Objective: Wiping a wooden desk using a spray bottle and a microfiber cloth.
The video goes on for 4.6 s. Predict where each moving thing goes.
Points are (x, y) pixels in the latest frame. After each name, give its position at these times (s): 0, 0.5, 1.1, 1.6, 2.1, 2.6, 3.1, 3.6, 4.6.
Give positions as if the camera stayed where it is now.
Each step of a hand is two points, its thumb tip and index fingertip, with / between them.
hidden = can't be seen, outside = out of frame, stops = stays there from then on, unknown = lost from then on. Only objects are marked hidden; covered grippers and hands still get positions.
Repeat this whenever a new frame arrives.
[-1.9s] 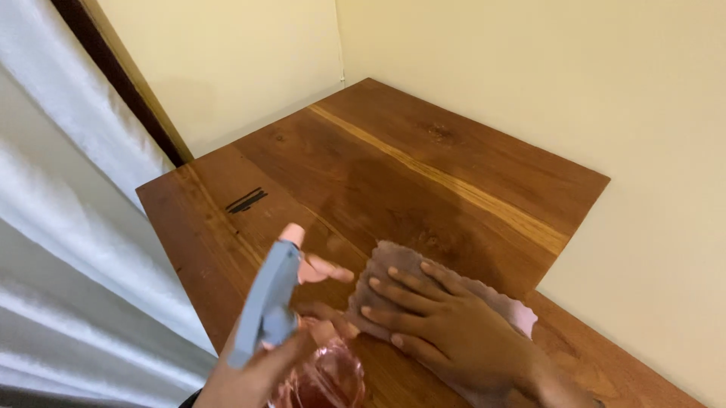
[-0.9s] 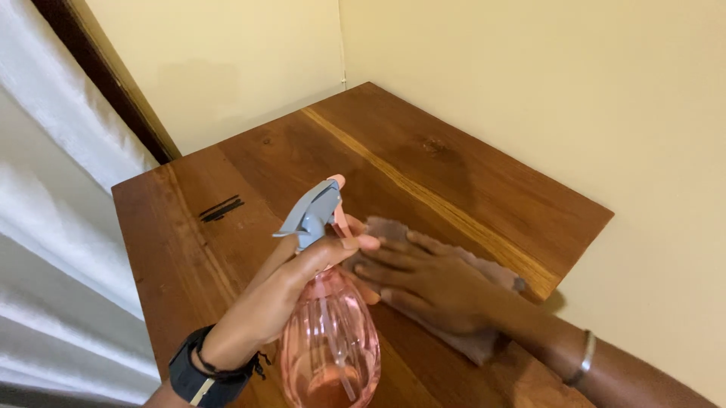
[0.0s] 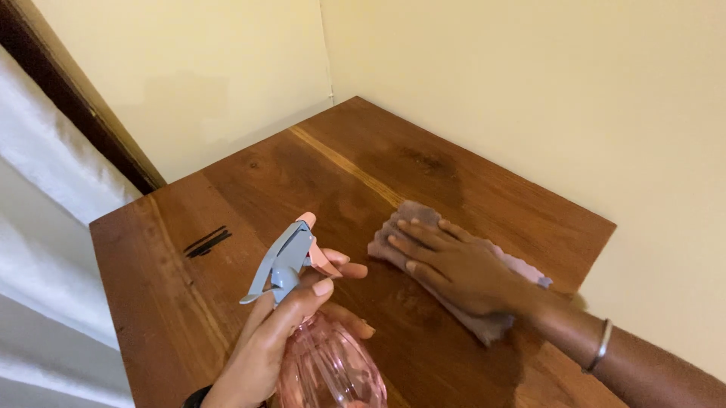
pink spray bottle with grey head: (315, 340) (326, 351) (340, 347) (337, 350) (320, 349) (297, 357) (282, 358) (274, 351) (284, 299)
mauve microfiber cloth: (456, 267) (469, 326) (495, 287) (506, 259) (474, 319) (403, 275) (395, 270) (367, 235) (362, 204)
left hand: (321, 283)/(341, 257) (336, 309)/(342, 252) (348, 310)/(357, 252) (348, 320)/(357, 259) (332, 317)/(340, 261) (301, 313)/(326, 294) (288, 319)/(303, 266) (271, 296)/(278, 237) (279, 216)/(304, 233)
right hand: (416, 270)/(394, 237) (432, 343)/(406, 304) (451, 284)/(441, 244) (473, 254)/(457, 228) (438, 338)/(406, 315) (367, 292)/(340, 272) (349, 267)/(329, 242) (328, 236)/(313, 217) (314, 207)/(301, 186)

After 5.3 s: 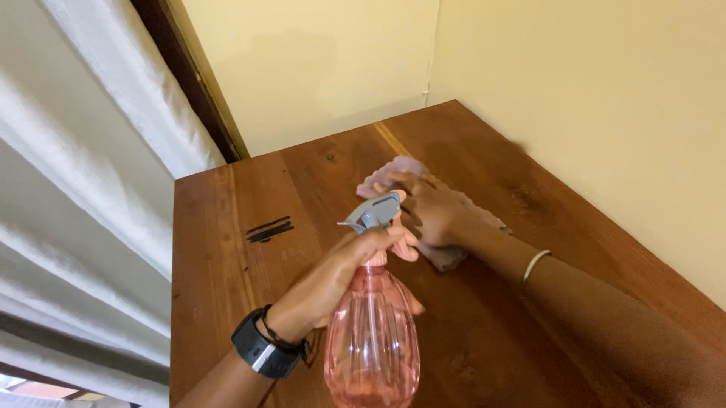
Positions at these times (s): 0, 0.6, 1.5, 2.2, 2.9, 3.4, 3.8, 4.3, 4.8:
pink spray bottle with grey head: (372, 312) (369, 284) (373, 288) (376, 288) (382, 283) (382, 265) (392, 270) (401, 270) (425, 279)
mauve microfiber cloth: (431, 211) (463, 219) (470, 206) (476, 199) (476, 200) (482, 239) (495, 214) (498, 272) (526, 251)
left hand: (409, 223)/(414, 245) (360, 204)/(383, 227) (366, 209)/(389, 224) (371, 211)/(392, 228) (378, 209)/(400, 215) (407, 189)/(414, 200) (422, 195)/(417, 205) (427, 200)/(422, 215) (457, 210)/(442, 215)
right hand: (391, 214)/(382, 198) (419, 212)/(410, 188) (429, 195)/(439, 171) (434, 182)/(445, 163) (429, 185)/(438, 164) (422, 224)/(424, 198) (449, 204)/(443, 181) (457, 252)/(435, 240) (471, 235)/(466, 214)

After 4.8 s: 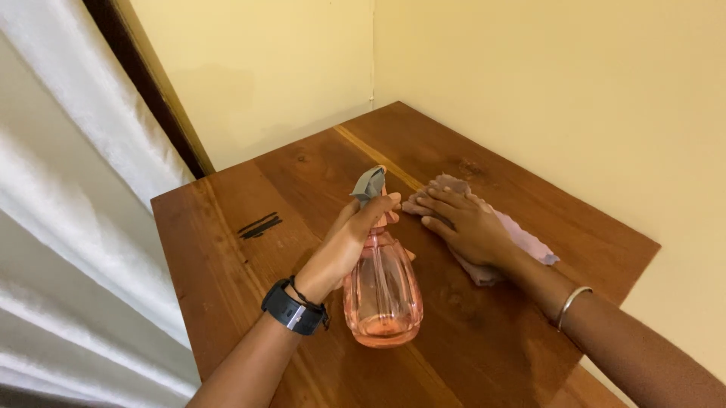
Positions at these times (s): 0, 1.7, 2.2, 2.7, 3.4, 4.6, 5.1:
pink spray bottle with grey head: (381, 267) outside outside outside outside outside outside
mauve microfiber cloth: (476, 229) outside outside outside outside outside outside
left hand: (402, 196)/(393, 204) outside outside outside outside outside outside
right hand: (425, 221)/(419, 202) outside outside outside outside outside outside

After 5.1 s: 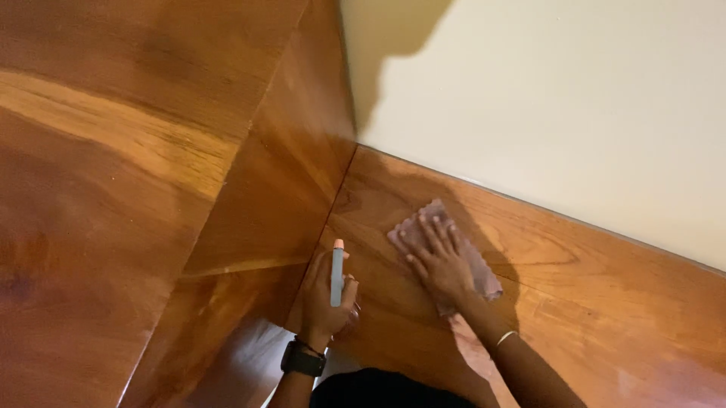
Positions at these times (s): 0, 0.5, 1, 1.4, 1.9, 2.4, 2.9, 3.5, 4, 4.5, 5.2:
pink spray bottle with grey head: (338, 290) (337, 284) (337, 284) (339, 282) (337, 283) (325, 316) (320, 344) (310, 358) (302, 369) (292, 398) (304, 398)
mauve microfiber cloth: (445, 257) (413, 218) (411, 212) (381, 214) (387, 180) (400, 261) (364, 236) (367, 225) (352, 289) (348, 283) (361, 301)
left hand: (349, 282)/(348, 256) (347, 275)/(344, 249) (347, 275)/(343, 250) (347, 274)/(341, 246) (345, 275)/(341, 248) (332, 296)/(321, 257) (325, 328)/(323, 299) (315, 341)/(315, 316) (308, 348)/(305, 319) (298, 381)/(298, 339) (312, 383)/(315, 354)
right hand: (407, 258)/(403, 230) (380, 214)/(382, 185) (380, 212)/(381, 182) (348, 226)/(343, 194) (350, 177)/(351, 151) (372, 259)/(354, 250) (331, 246)/(328, 216) (339, 225)/(330, 203) (323, 290)/(317, 281) (317, 290)/(307, 262) (321, 310)/(315, 280)

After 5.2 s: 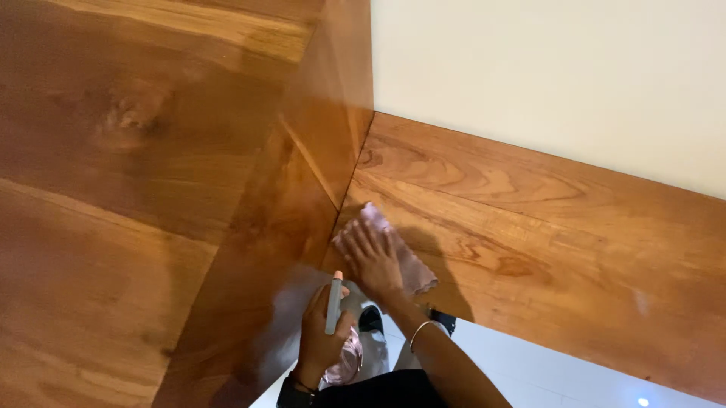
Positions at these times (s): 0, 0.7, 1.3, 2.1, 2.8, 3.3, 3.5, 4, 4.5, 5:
pink spray bottle with grey head: (339, 332) (397, 328) (423, 320) (434, 313) (444, 301) (481, 266) (478, 262) (477, 270) (482, 287) (487, 305)
mauve microfiber cloth: (383, 253) (441, 230) (458, 257) (483, 269) (492, 253) (505, 274) (499, 285) (447, 273) (507, 298) (591, 249)
left hand: (346, 318)/(346, 294) (403, 312)/(402, 290) (431, 306)/(424, 277) (443, 299)/(438, 275) (452, 284)/(447, 263) (497, 237)/(493, 213) (498, 236)/(496, 230) (508, 247)/(495, 250) (500, 264)/(500, 260) (500, 281)/(500, 283)
right hand: (347, 265)/(340, 236) (405, 236)/(398, 212) (424, 261)/(417, 233) (446, 279)/(437, 250) (457, 252)/(459, 224) (465, 286)/(462, 258) (461, 289)/(458, 267) (437, 299)/(436, 285) (465, 318)/(459, 293) (553, 238)/(561, 212)

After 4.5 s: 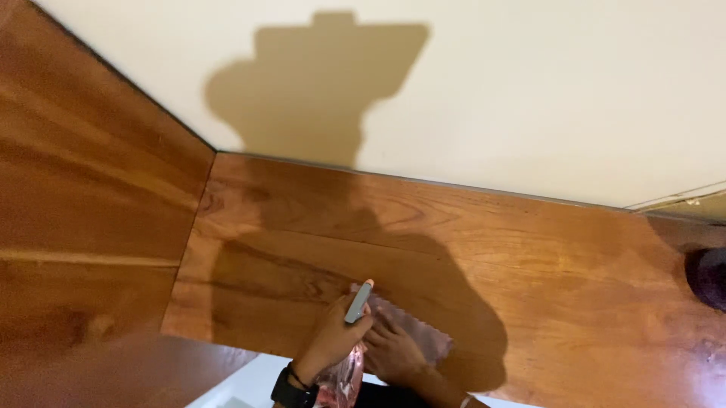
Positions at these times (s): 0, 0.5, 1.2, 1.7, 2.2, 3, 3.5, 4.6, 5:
pink spray bottle with grey head: (348, 349) (360, 364) (349, 356) (346, 349) (334, 337) (322, 329) (310, 323) (299, 323) (296, 325)
mauve microfiber cloth: (403, 331) (467, 276) (429, 283) (433, 255) (427, 291) (405, 255) (425, 234) (368, 243) (400, 251)
left hand: (366, 318)/(370, 311) (372, 333)/(374, 334) (361, 335)/(363, 315) (358, 330)/(360, 304) (347, 319)/(352, 293) (333, 314)/(339, 289) (322, 313)/(328, 280) (311, 311)/(317, 285) (306, 314)/(312, 292)
right hand: (362, 362)/(355, 335) (432, 268)/(438, 238) (392, 274)/(400, 242) (396, 239)/(415, 213) (392, 290)/(389, 262) (372, 251)/(376, 222) (401, 206)/(418, 187) (332, 245)/(332, 217) (366, 239)/(375, 212)

